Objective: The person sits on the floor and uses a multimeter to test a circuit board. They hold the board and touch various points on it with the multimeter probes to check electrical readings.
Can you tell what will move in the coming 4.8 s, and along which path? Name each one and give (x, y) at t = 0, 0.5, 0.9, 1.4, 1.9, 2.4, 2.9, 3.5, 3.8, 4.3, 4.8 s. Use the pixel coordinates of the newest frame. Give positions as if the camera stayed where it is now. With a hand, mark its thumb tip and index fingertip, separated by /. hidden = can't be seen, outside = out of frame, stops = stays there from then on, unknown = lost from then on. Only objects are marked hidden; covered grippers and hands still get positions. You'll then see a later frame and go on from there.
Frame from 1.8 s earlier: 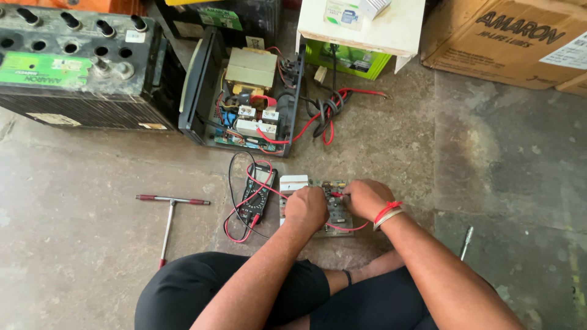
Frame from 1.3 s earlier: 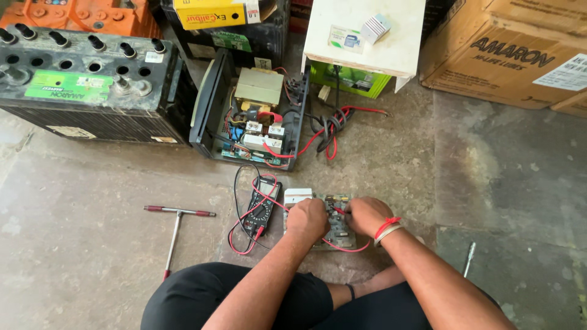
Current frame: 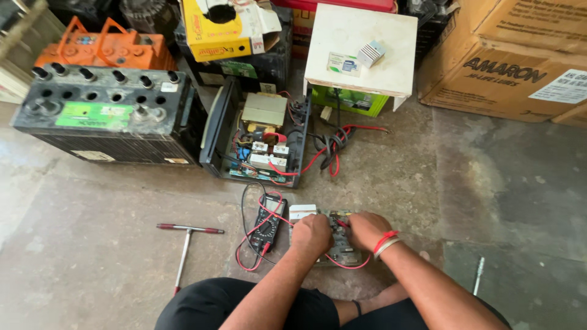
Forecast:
red multimeter probe: (343, 223) (366, 230) (338, 294) (360, 222) (351, 220) stops
left hand: (328, 234)/(323, 231) (303, 205)/(276, 179) (190, 246)/(179, 250) (324, 232)/(318, 233) (323, 229)/(320, 232) (327, 230)/(324, 232) (327, 229)/(324, 233) (330, 232)/(326, 235) stops
right hand: (352, 229)/(356, 228) (363, 243)/(353, 246) (339, 315)/(343, 304) (360, 232)/(363, 233) (353, 224)/(357, 226) stops

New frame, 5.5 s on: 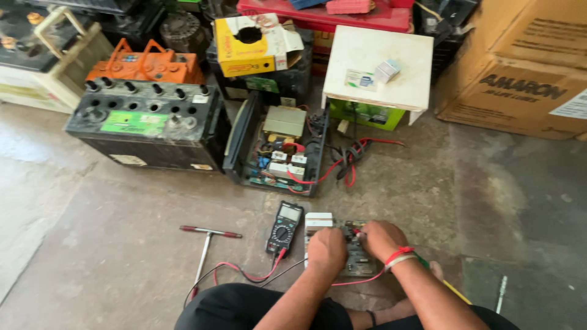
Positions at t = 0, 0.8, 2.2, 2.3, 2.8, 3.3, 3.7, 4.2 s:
left hand: (338, 244)/(338, 246) (351, 241)/(350, 244) (342, 243)/(339, 241) (342, 246)/(341, 244) stops
right hand: (361, 236)/(365, 239) (364, 243)/(368, 243) (358, 244)/(363, 244) (357, 244)/(362, 245) (362, 246)/(369, 249) stops

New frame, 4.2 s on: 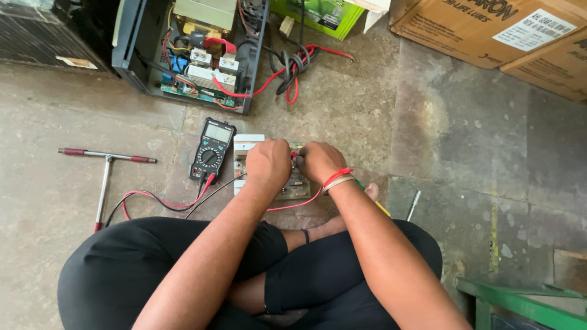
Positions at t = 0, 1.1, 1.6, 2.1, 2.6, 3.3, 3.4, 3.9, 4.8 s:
red multimeter probe: (294, 154) (295, 157) (295, 157) (294, 157) (294, 157) (294, 157) (294, 158) (295, 158) (344, 125)
left hand: (282, 154)/(281, 157) (287, 158)/(282, 159) (287, 159)/(283, 161) (285, 158)/(283, 161) (285, 160)/(282, 162) (284, 160)/(282, 161) (284, 160)/(281, 162) (285, 160)/(283, 162) (243, 176)/(244, 171)
right hand: (299, 160)/(303, 160) (297, 162)/(301, 162) (296, 162)/(301, 162) (296, 162)/(301, 163) (295, 163)/(301, 164) (296, 163)/(301, 164) (297, 163)/(300, 163) (297, 163)/(302, 164) (351, 137)/(345, 129)

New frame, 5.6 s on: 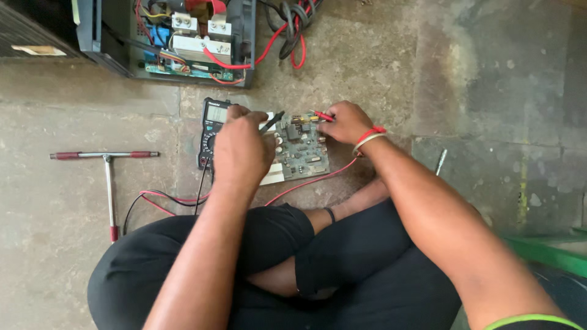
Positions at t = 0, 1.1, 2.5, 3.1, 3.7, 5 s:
circuit board with heatsinks: (290, 148) (309, 108) (353, 148) (344, 176) (338, 148) (327, 140)
red multimeter probe: (326, 116) (372, 49) (431, 112) (442, 99) (456, 51) (459, 35)
black multimeter probe: (271, 122) (260, 113) (285, 130) hidden hidden (301, 112)
left hand: (267, 136)/(264, 116) (275, 128)/(257, 104) (301, 146)/(300, 124) (296, 172)/(302, 162) (279, 173)/(286, 159) (319, 134)/(303, 136)
right hand: (319, 129)/(330, 123) (364, 57)/(358, 71) (434, 137)/(416, 150) (441, 123)/(420, 137) (438, 62)/(422, 74) (450, 48)/(426, 70)

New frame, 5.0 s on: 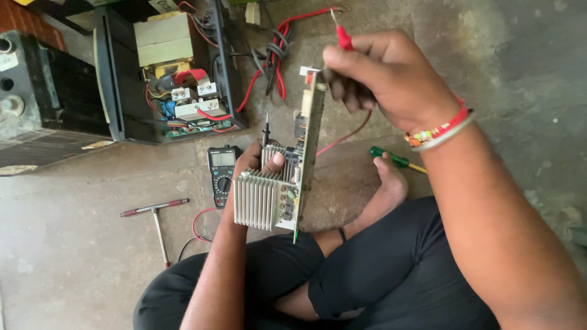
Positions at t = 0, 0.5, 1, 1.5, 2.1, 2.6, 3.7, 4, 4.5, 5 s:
circuit board with heatsinks: (295, 158) (289, 137) (275, 106) (297, 125) (312, 130) (310, 136) stops
red multimeter probe: (344, 39) (346, 112) (370, 58) (327, 191) (289, 307) (279, 299) (306, 150) (303, 150) stops
black multimeter probe: (265, 138) (174, 136) (180, 126) (249, 138) (270, 145) (255, 142) (281, 164) (280, 166) stops
left hand: (283, 155)/(278, 156) (216, 146)/(195, 137) (212, 125)/(181, 118) (259, 144)/(236, 138) (270, 151)/(254, 132) (267, 146)/(249, 133) (276, 173)/(275, 172) stops
right hand: (334, 57)/(331, 80) (345, 144)/(339, 152) (360, 79)/(351, 93) (309, 316)/(315, 305) (298, 314)/(298, 305) (282, 315)/(280, 313) (316, 148)/(311, 142) (310, 150)/(306, 143) stops

